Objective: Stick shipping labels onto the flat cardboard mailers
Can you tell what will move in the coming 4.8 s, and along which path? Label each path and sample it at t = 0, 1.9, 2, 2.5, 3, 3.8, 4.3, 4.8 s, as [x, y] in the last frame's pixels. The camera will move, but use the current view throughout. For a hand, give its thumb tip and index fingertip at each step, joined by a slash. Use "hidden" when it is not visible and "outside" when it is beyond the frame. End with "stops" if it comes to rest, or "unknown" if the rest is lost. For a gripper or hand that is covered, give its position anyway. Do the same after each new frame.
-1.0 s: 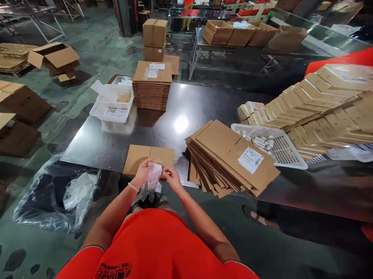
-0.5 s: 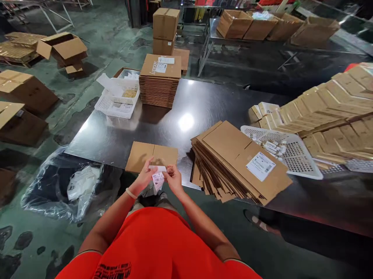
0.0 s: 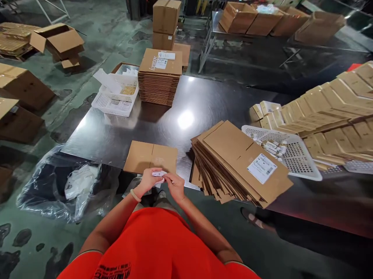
strip of white shipping labels: [159, 176] [161, 179] [163, 174] [160, 180] [159, 182] hidden hidden [157, 185]
flat cardboard mailer: [152, 158] [254, 158] [259, 165] stops
flat cardboard mailer: hidden [151, 159] [151, 159] [151, 159] [151, 159] [151, 159] [150, 160] [204, 144]
white printed shipping label: [159, 174] [265, 171] [272, 175] stops
white printed shipping label: hidden hidden hidden hidden [159, 176] [165, 163] [163, 162] [219, 150]
left hand: [163, 180]/[161, 171] [163, 185]/[166, 173] [166, 177]/[166, 164] [164, 179]/[162, 168] [165, 184]/[164, 176] unknown
right hand: [164, 177]/[162, 178] [240, 170]/[247, 166] [179, 180]/[181, 174] [164, 173]/[166, 172] [169, 178]/[164, 179] [165, 156]/[170, 147] [175, 164]/[175, 164] [227, 164]/[233, 160]

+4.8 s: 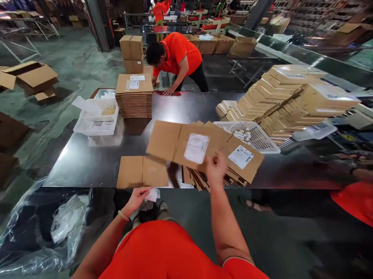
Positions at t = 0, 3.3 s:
strip of white shipping labels: [152, 195] [151, 181]
flat cardboard mailer: [182, 144] [222, 151]
white printed shipping label: [196, 147] [231, 154]
left hand: [152, 193]/[153, 188] [150, 167]/[147, 161]
right hand: [206, 158]/[210, 153] [152, 186]/[156, 188]

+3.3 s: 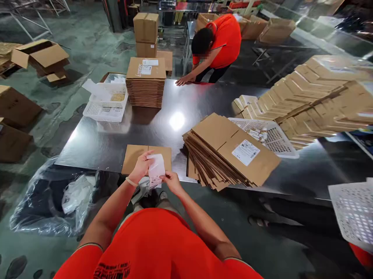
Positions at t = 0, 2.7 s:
strip of white shipping labels: [156, 170] [159, 177]
left hand: [157, 156]/[154, 150] [161, 182]/[162, 169]
right hand: [157, 175]/[160, 177] [215, 158]/[219, 154]

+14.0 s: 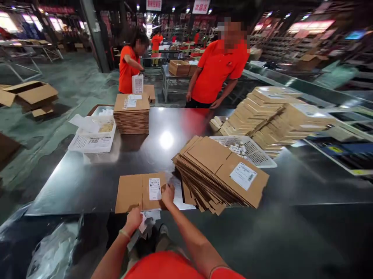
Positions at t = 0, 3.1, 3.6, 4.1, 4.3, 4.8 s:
strip of white shipping labels: [143, 222] [157, 219] [147, 232] [152, 228] [154, 226] [157, 207]
flat cardboard mailer: [142, 192] [204, 134] stops
fanned stack of cardboard mailers: [217, 176] [217, 176] [217, 176] [194, 145] [195, 145] [197, 143]
white printed shipping label: [154, 189] [212, 140] [212, 140] [211, 138] [212, 139] [211, 141]
left hand: [140, 215]/[141, 205] [157, 209]/[150, 203] [149, 232]/[146, 220] unknown
right hand: [165, 189]/[164, 187] [165, 225]/[168, 224] [152, 204]/[153, 197] [194, 149]/[203, 139] [195, 151]/[199, 141] [157, 205]/[157, 199]

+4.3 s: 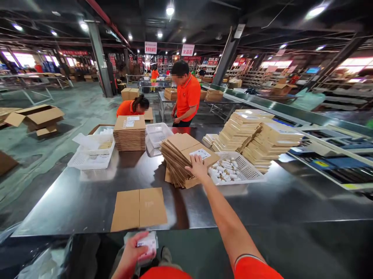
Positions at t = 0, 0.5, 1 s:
strip of white shipping labels: [146, 246] [149, 224] [150, 223]
left hand: [148, 248]/[148, 235] [152, 225]/[150, 214] unknown
right hand: [186, 166]/[190, 157] [149, 221]/[150, 215] [152, 220]/[153, 219]

